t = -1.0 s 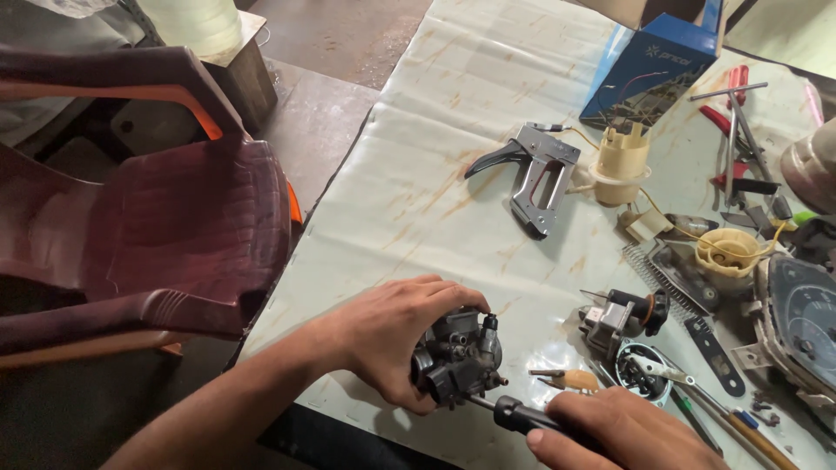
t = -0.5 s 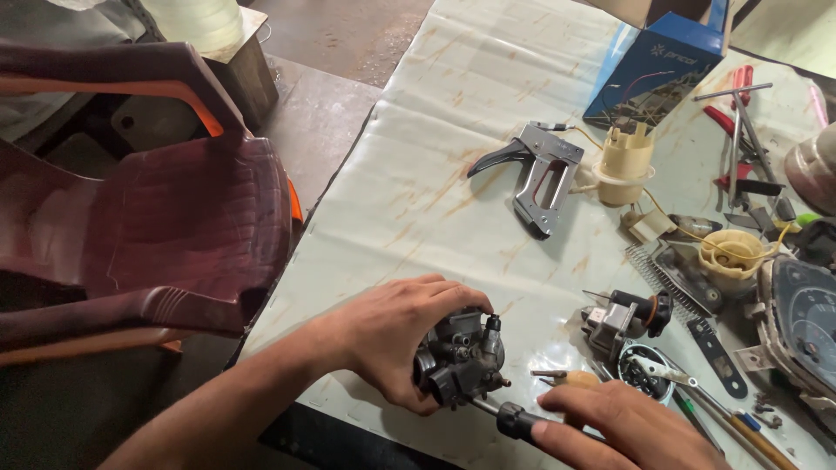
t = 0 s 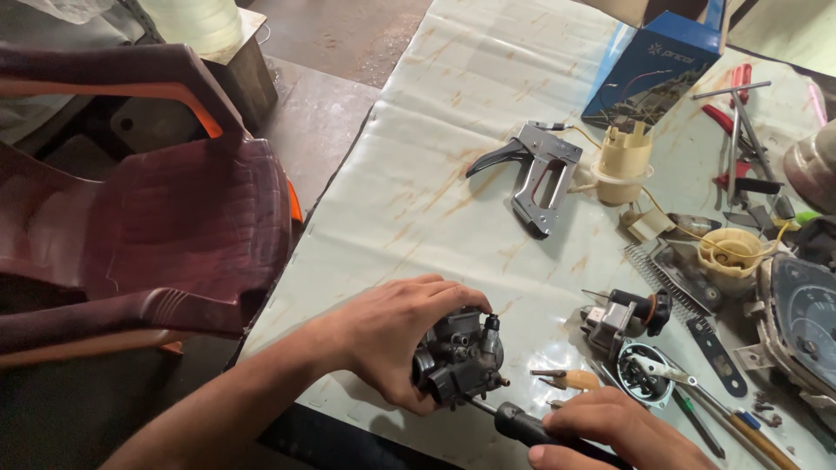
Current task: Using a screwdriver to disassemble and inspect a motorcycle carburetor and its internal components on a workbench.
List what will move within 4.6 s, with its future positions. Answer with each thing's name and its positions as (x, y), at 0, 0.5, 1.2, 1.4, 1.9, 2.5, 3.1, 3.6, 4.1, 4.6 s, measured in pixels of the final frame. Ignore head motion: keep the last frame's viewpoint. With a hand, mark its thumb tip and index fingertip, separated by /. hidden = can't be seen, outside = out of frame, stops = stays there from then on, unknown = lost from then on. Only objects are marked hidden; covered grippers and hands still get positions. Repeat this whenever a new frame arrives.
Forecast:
right hand: (541, 460)/(536, 434) (536, 452)/(533, 424) (533, 457)/(537, 427) (534, 453)/(540, 422) (544, 445)/(532, 419) (550, 443)/(542, 414) (539, 459)/(542, 424) (537, 450)/(550, 412) (537, 452)/(545, 414) (529, 445)/(556, 406)

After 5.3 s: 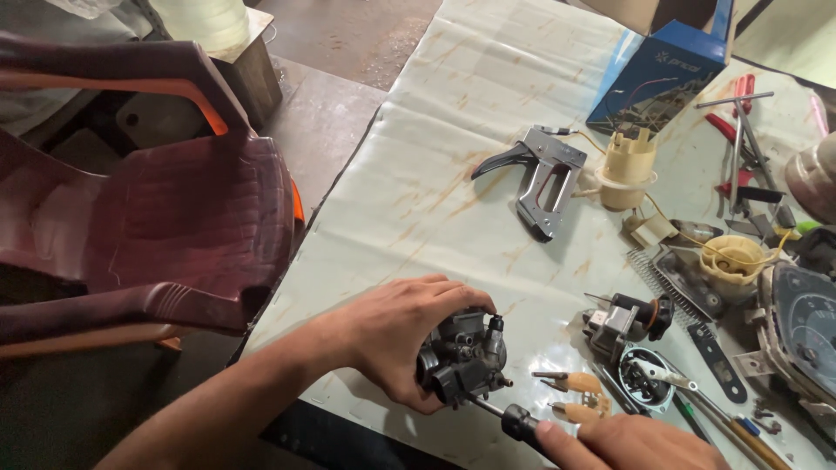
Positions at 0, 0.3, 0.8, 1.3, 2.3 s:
right hand: (545, 443)/(555, 415) (544, 448)/(564, 409) (548, 431)/(576, 412) (551, 445)/(563, 423) (540, 456)/(552, 422)

